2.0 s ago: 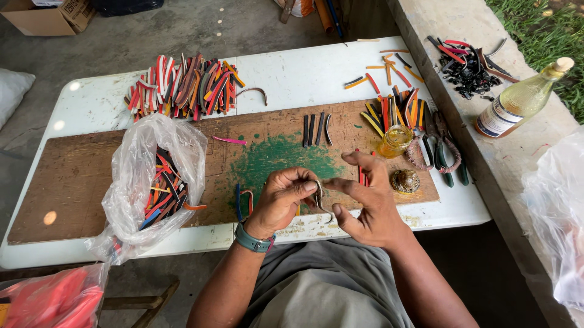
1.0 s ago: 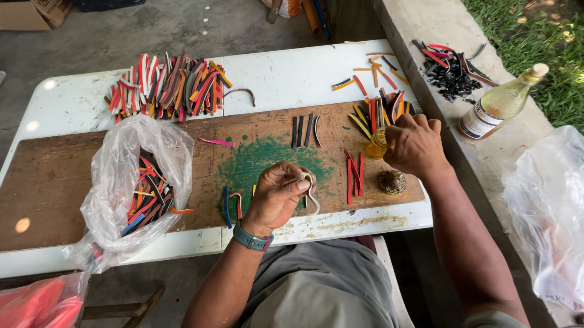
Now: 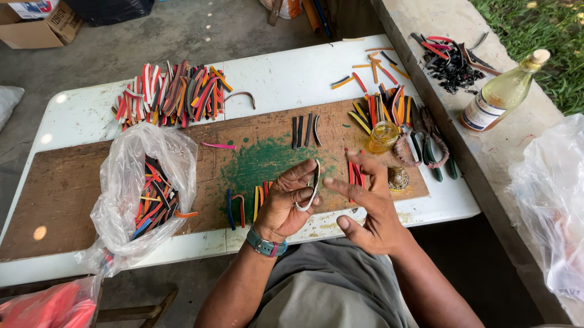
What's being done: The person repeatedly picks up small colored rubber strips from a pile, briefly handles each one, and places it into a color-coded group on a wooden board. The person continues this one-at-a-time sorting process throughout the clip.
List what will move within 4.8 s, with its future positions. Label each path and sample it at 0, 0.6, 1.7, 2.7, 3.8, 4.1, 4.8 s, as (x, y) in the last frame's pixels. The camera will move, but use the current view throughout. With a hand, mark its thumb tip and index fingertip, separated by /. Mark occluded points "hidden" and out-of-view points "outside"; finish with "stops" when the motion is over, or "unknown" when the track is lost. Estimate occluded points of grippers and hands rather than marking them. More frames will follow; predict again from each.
brown and white rubber strip: (315, 187) (312, 192) (316, 191) (317, 186) (317, 183) (317, 172) (317, 178)
left hand: (309, 192)/(311, 163) (308, 193)/(311, 161) (309, 195)/(313, 178) (311, 192)/(311, 172) (313, 206)/(316, 160) (314, 194)/(311, 147) (314, 199)/(313, 152)
right hand: (337, 222)/(327, 180) (329, 222)/(324, 189) (342, 193)/(354, 155) (331, 226)/(330, 191) (387, 144)/(387, 130) (357, 229)/(338, 182) (348, 227)/(329, 201)

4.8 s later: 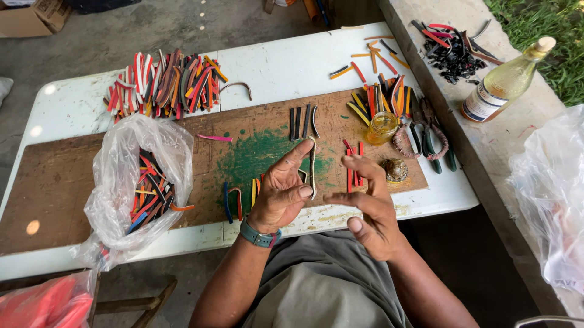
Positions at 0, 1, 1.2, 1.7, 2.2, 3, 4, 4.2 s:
brown and white rubber strip: (313, 169) (338, 182) (340, 178) (334, 176) stops
pink rubber strip: (215, 138) (215, 138) (215, 138) (215, 138) (225, 132) (283, 156) (310, 186) (313, 189)
left hand: (310, 191)/(310, 143) (337, 192)/(346, 162) (332, 191)/(336, 153) (273, 155)/(278, 140) (224, 136)/(222, 129) (281, 161)/(284, 150) (310, 184)/(315, 160) (312, 188)/(317, 165)
right hand: (345, 219)/(326, 192) (420, 195)/(422, 170) (422, 192)/(426, 168) (399, 174)/(416, 146) (386, 152)/(381, 130) (386, 154)/(385, 133) (342, 203)/(331, 169) (343, 195)/(336, 157)

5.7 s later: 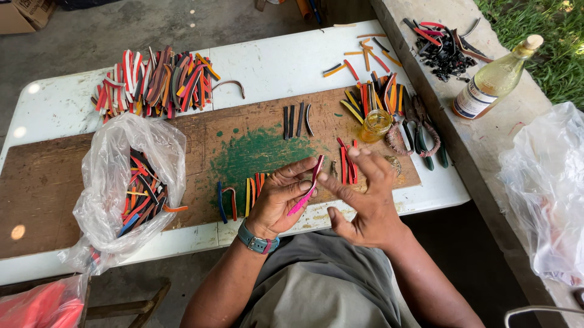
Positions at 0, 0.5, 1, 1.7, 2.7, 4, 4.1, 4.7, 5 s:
pink rubber strip: (309, 189) (310, 184) (312, 178) (310, 162) (314, 177) (321, 168) (323, 168) (318, 169) (318, 176)
left hand: (308, 185)/(313, 160) (307, 181)/(309, 163) (309, 185)/(309, 152) (314, 188)/(302, 135) (306, 207)/(313, 147) (312, 194)/(321, 142) (316, 194)/(325, 142) (311, 195)/(317, 141) (309, 203)/(318, 146)
right hand: (332, 212)/(326, 181) (332, 214)/(332, 177) (327, 217)/(323, 187) (328, 217)/(323, 189) (333, 244)/(320, 215) (363, 199)/(359, 162) (345, 215)/(332, 185) (346, 230)/(325, 210) (338, 213)/(324, 191)

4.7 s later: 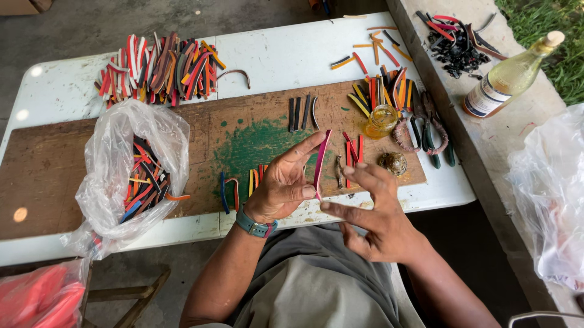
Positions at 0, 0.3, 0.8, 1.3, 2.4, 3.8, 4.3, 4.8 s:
pink rubber strip: (320, 164) (320, 171) (325, 174) (331, 166) stops
clear plastic bag of strips: (133, 175) (133, 175) (133, 175) (133, 175) (133, 175) (151, 147) (143, 147) (145, 149)
bunch of colored rubber strips: hidden hidden hidden hidden hidden (172, 126) (139, 123) (256, 123)
left hand: (312, 190)/(320, 135) (311, 198)/(321, 140) (323, 195)/(328, 148) (323, 182)/(320, 138) (199, 158)/(162, 136) (179, 135)/(169, 123) (148, 123)/(139, 113) (263, 116)/(264, 103)
right hand: (347, 227)/(326, 206) (340, 210)/(326, 186) (388, 168)/(409, 133) (422, 170)/(453, 140) (355, 174)/(397, 132) (365, 184)/(399, 143) (365, 178)/(394, 140) (363, 179)/(369, 158)

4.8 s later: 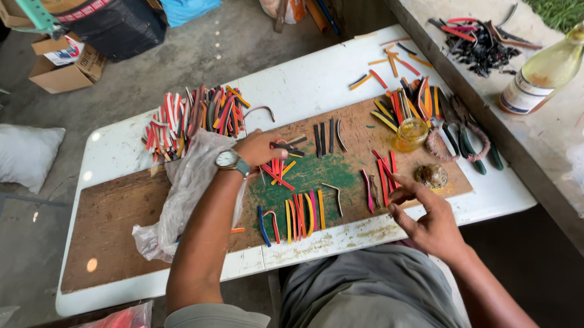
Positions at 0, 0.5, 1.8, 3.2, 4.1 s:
bunch of colored rubber strips: (277, 162) (273, 175) (264, 174) stops
black rubber strip: hidden hidden (328, 197) (339, 207) (338, 200)
left hand: (283, 154)/(282, 141) (268, 162)/(268, 162) (323, 197)/(325, 177) (336, 207)/(335, 186) (339, 213)/(330, 172)
right hand: (392, 208)/(395, 185) (413, 177)/(415, 148) (400, 213)/(389, 173) (373, 251)/(362, 210) (363, 253)/(347, 207)

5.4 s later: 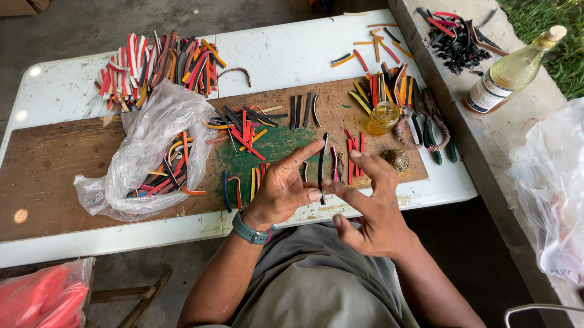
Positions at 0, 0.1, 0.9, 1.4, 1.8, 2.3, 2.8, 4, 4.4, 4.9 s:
black rubber strip: (321, 169) (321, 169) (342, 120) (349, 105) (344, 103) stops
black rubber strip: hidden hidden hidden hidden hidden hidden (275, 99) (331, 162) stops
left hand: (318, 193)/(319, 143) (318, 194)/(319, 144) (270, 180)/(265, 141) (341, 117)/(347, 95) (314, 86)/(316, 64) (267, 114)/(270, 110) (273, 107)/(275, 97) (324, 166)/(332, 136) (321, 164)/(328, 136) (322, 170)/(330, 136)
right hand: (339, 223)/(331, 190) (336, 219)/(329, 186) (373, 201)/(383, 168) (371, 194)/(382, 163) (396, 176)/(407, 148) (392, 140)/(390, 118) (392, 140)/(385, 120) (358, 193)/(348, 149) (357, 200)/(352, 161) (350, 201)/(341, 161)

